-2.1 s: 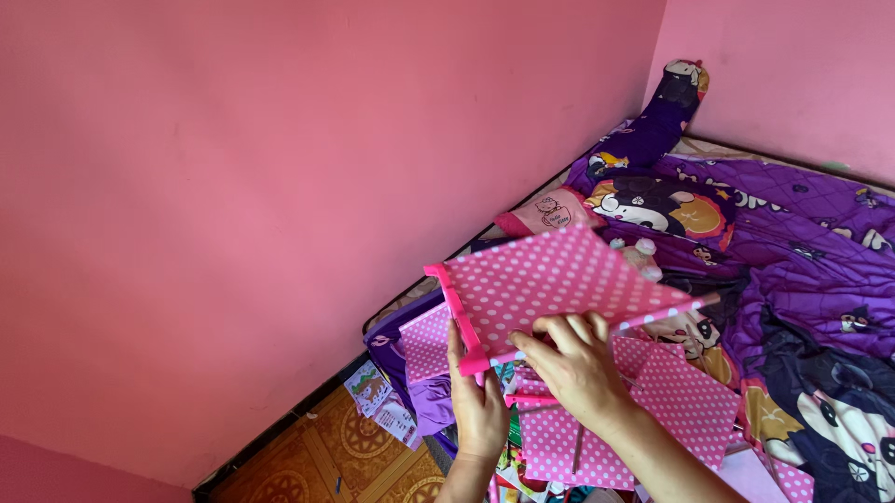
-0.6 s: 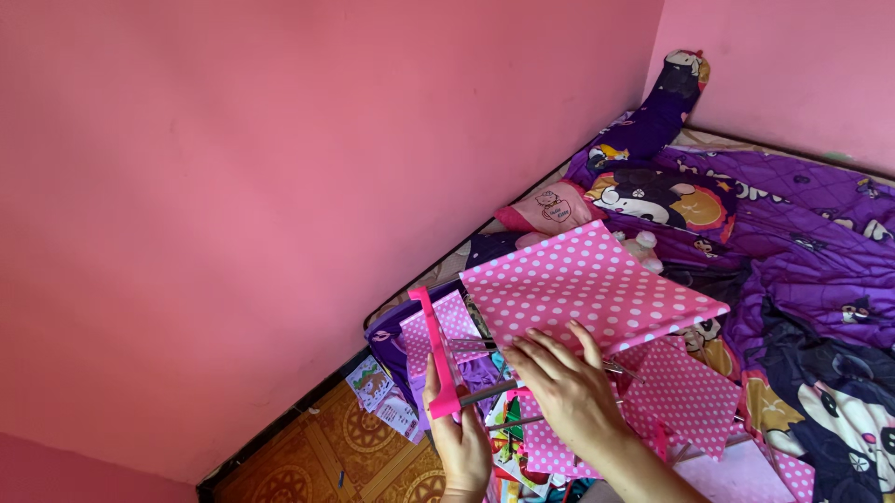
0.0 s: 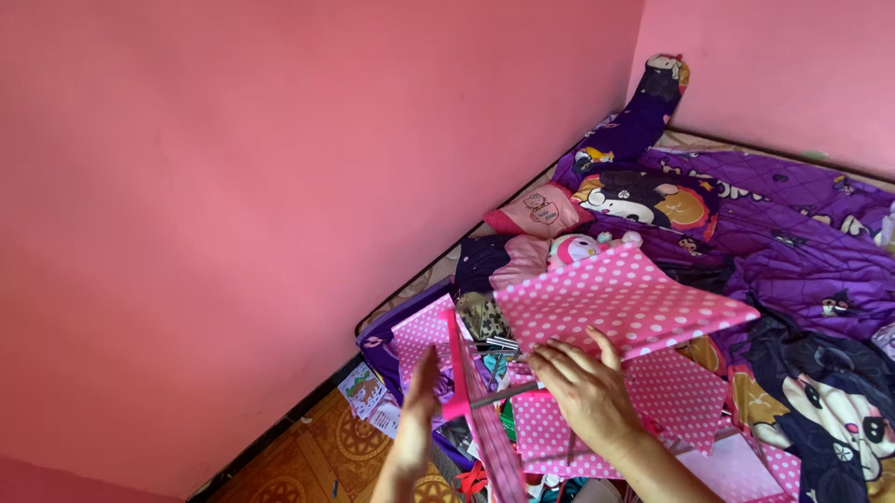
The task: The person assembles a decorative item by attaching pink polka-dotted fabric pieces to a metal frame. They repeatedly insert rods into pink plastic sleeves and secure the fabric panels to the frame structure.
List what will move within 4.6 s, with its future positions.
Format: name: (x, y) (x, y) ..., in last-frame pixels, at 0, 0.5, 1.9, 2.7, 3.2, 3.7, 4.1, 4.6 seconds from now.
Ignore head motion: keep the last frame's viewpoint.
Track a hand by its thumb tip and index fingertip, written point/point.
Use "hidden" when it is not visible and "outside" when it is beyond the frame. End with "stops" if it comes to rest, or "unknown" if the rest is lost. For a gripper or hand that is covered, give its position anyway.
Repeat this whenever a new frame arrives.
pink polka-dot fabric sleeve: (615, 307) (566, 319) (562, 318) (616, 362) (622, 395) (642, 374) (668, 379) (652, 394)
pink rack frame with polka-dot shelf: (482, 419) (460, 449) (510, 464) (514, 481) outside (480, 479) (488, 479) (475, 480)
metal rod: (524, 388) (530, 455) hidden hidden hidden hidden hidden hidden
left hand: (437, 389)/(428, 341) (454, 332)/(447, 326) (483, 374)/(497, 384) (503, 405)/(506, 410) (488, 425)/(482, 425) (486, 397)/(474, 405) (528, 378)/(501, 378) (531, 383)/(501, 385)
right hand: (550, 374)/(534, 354) (550, 410)/(532, 391) (552, 389)/(539, 406) (529, 377)/(513, 373) (510, 408)/(491, 393) (513, 382)/(506, 380) (542, 365)/(529, 361) (543, 371)/(535, 362)

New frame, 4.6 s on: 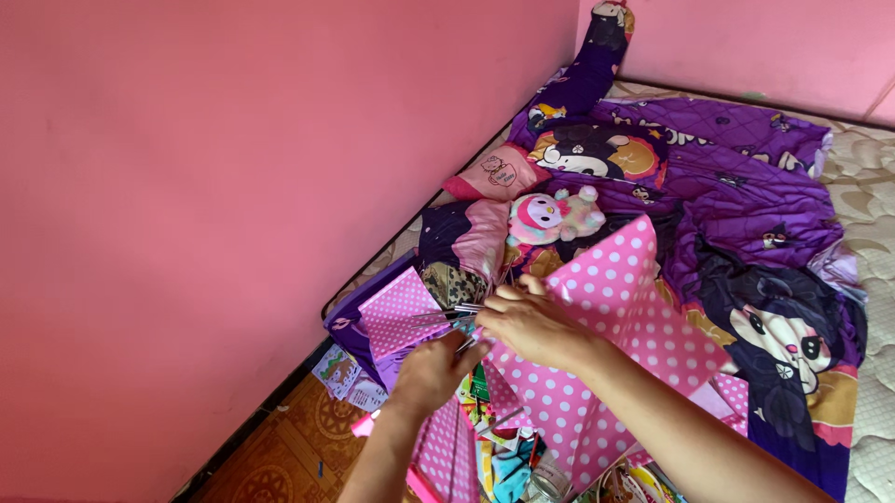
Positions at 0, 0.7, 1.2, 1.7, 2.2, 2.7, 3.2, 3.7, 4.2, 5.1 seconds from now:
pink polka-dot fabric sleeve: (601, 342) (583, 309) (495, 263) (501, 263) (582, 307) (591, 325) (520, 255) (495, 241) (502, 238) (600, 275)
pink rack frame with polka-dot shelf: (441, 450) (443, 458) (455, 431) (451, 457) (440, 471) (430, 481) (442, 456) (453, 453) (419, 479) (431, 469)
metal rod: hidden hidden hidden (422, 374) (442, 361) (463, 347) (409, 340) (391, 433) (397, 403) (407, 353)
metal rod: hidden hidden (555, 416) (572, 416) (566, 423) (560, 430) (555, 436) (566, 416) (555, 444) (554, 434)
left hand: (486, 348)/(459, 354) (470, 321)/(459, 327) (414, 324)/(418, 344) (412, 341)/(419, 346) (465, 356)/(452, 365) (449, 364)/(441, 375) (413, 346)/(415, 366) (406, 323)/(419, 323) (426, 340)/(426, 365) (411, 332)/(416, 379)
right hand: (497, 334)/(488, 327) (490, 315)/(478, 286) (563, 299)/(598, 281) (587, 285)/(581, 284) (476, 343)/(454, 332) (504, 312)/(486, 298) (575, 317)/(570, 314) (569, 287)/(561, 280) (590, 266)/(582, 263) (624, 312)/(616, 309)

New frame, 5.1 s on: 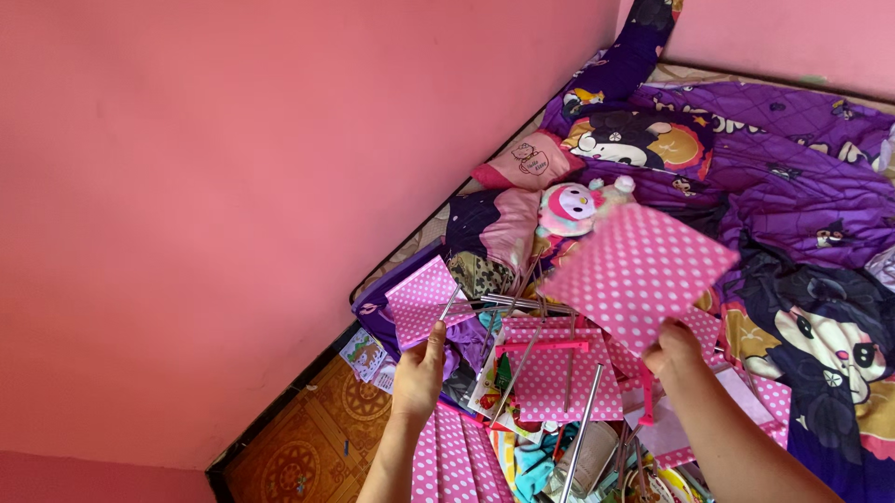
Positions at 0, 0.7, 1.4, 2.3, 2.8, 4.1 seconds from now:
pink polka-dot fabric sleeve: (639, 272) (600, 304) stops
pink rack frame with polka-dot shelf: (454, 458) (484, 465) (503, 401) (452, 393) (455, 300) (448, 248)
metal rod: (434, 342) (503, 305) (585, 260) (611, 291) (607, 311) (585, 314)
metal rod: (582, 433) (614, 412) (758, 433) hidden hidden hidden
left hand: (439, 322)/(442, 368) (487, 309)/(499, 322) (494, 321)/(437, 282) (464, 296)/(438, 275) (473, 307)/(449, 279) (485, 289)/(464, 262)
right hand: (659, 312)/(651, 307) (485, 411)/(479, 390) (535, 278)/(517, 284) (473, 290)/(490, 283) (476, 295)/(499, 309) (485, 286)/(526, 314)

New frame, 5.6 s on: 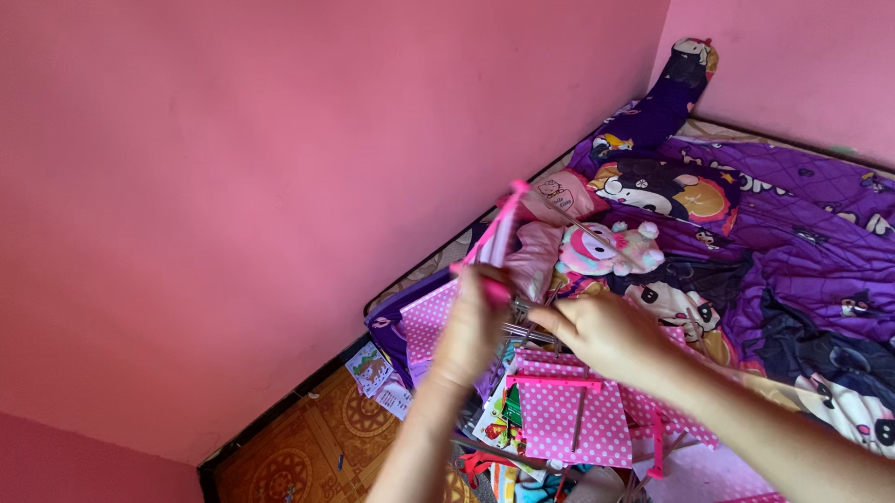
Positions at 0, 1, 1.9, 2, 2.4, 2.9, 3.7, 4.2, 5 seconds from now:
pink rack frame with polka-dot shelf: (489, 258) (443, 393) (482, 365) (502, 394) (508, 336) (508, 302) (502, 289) (488, 271) (486, 253)
metal rod: (629, 349) (564, 333) hidden hidden hidden hidden hidden hidden hidden
metal rod: hidden (565, 501) (635, 402) (647, 411) (642, 412) (644, 407) (622, 363) (648, 352) (620, 372)
left hand: (485, 294)/(468, 268) (454, 309)/(439, 289) (472, 280)/(438, 262) (489, 299)/(504, 301) (544, 375)/(517, 274) (513, 322)/(518, 295) (497, 319)/(508, 282) (488, 297)/(496, 257) (486, 295)/(496, 245)
right hand: (534, 313)/(568, 334) (596, 376)/(590, 360) (517, 427)/(523, 427) (514, 389)/(518, 396) (539, 340)/(536, 360) (545, 308)/(541, 349) (518, 310)/(544, 350) (511, 313)/(534, 329) (506, 325)/(538, 346)

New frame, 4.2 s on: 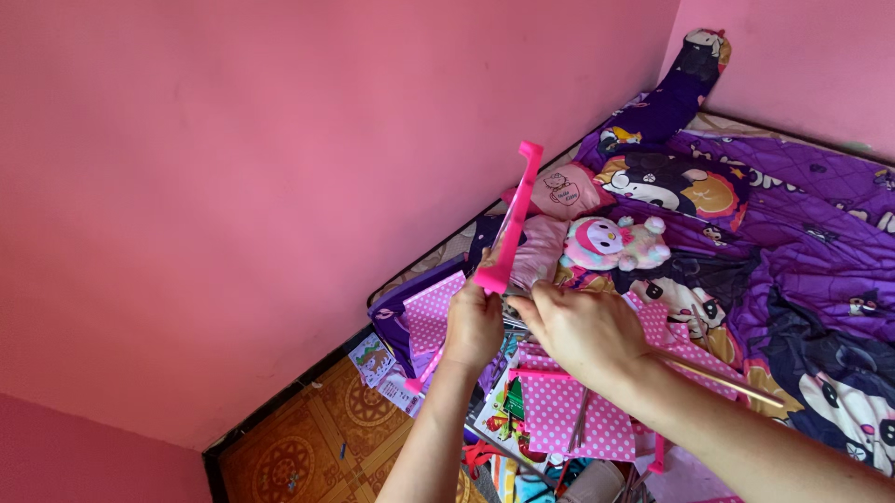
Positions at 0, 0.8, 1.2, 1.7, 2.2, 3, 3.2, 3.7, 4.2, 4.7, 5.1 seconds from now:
pink rack frame with polka-dot shelf: (492, 265) (490, 247) (493, 238) (513, 243) (490, 245) (455, 270) (445, 286) (436, 368) (451, 362) (471, 338) (513, 408)
metal rod: (650, 349) (622, 368) (622, 370) (643, 402) (642, 345) (602, 400) (608, 385) hidden hidden hidden hidden
metal rod: hidden hidden hidden hidden hidden hidden hidden (573, 495) (634, 445) (660, 405) (641, 385)
left hand: (492, 291)/(500, 252) (490, 289)/(501, 239) (503, 281)/(506, 238) (509, 280)/(511, 238) (489, 283)/(495, 240) (443, 303)/(433, 259) (442, 310)/(427, 272) (425, 289)/(390, 254) (416, 269)/(365, 241) (455, 277)/(442, 267) (526, 340)/(540, 346)
right hand: (514, 307)/(536, 324) (509, 319)/(541, 341) (513, 321)/(553, 348) (528, 317)/(562, 356) (519, 317)/(557, 326) (555, 335)/(554, 340) (576, 350)/(572, 348) (530, 425)/(531, 423) outside/(524, 479) (534, 439)/(536, 448) (547, 359)/(553, 375)

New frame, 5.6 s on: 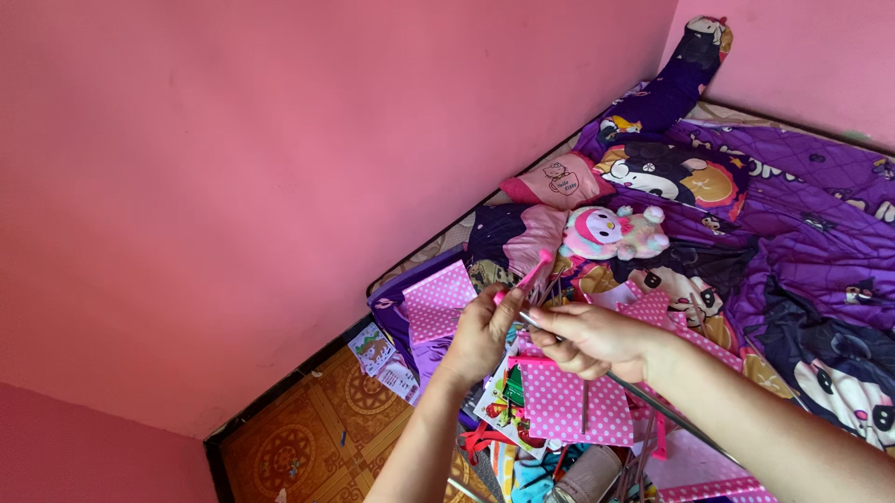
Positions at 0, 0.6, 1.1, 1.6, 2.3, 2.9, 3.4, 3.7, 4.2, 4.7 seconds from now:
pink rack frame with polka-dot shelf: (503, 314) (483, 337) (484, 271) (482, 264) (486, 251) (487, 247) (493, 241) (498, 247) (485, 258) (429, 281)
metal rod: (643, 394) (657, 328) (637, 348) (674, 332) (642, 339) (685, 323) (649, 337) (641, 357) (643, 361) (658, 394)
left hand: (519, 293)/(521, 302) (509, 262)/(518, 269) (518, 265)/(519, 275) (524, 251)/(516, 268) (518, 254)/(516, 272) (519, 242)/(513, 264) (520, 252)/(519, 271) (514, 260)/(515, 278) (517, 265)/(511, 283) (471, 265)/(467, 286)
right hand: (534, 310)/(550, 345) (533, 294)/(560, 289) (550, 292)/(581, 330) (544, 292)/(567, 293) (547, 280)/(575, 320) (552, 286)/(574, 286) (543, 287)/(562, 324) (548, 296)/(575, 335) (537, 307)/(557, 320) (577, 372)/(571, 366)

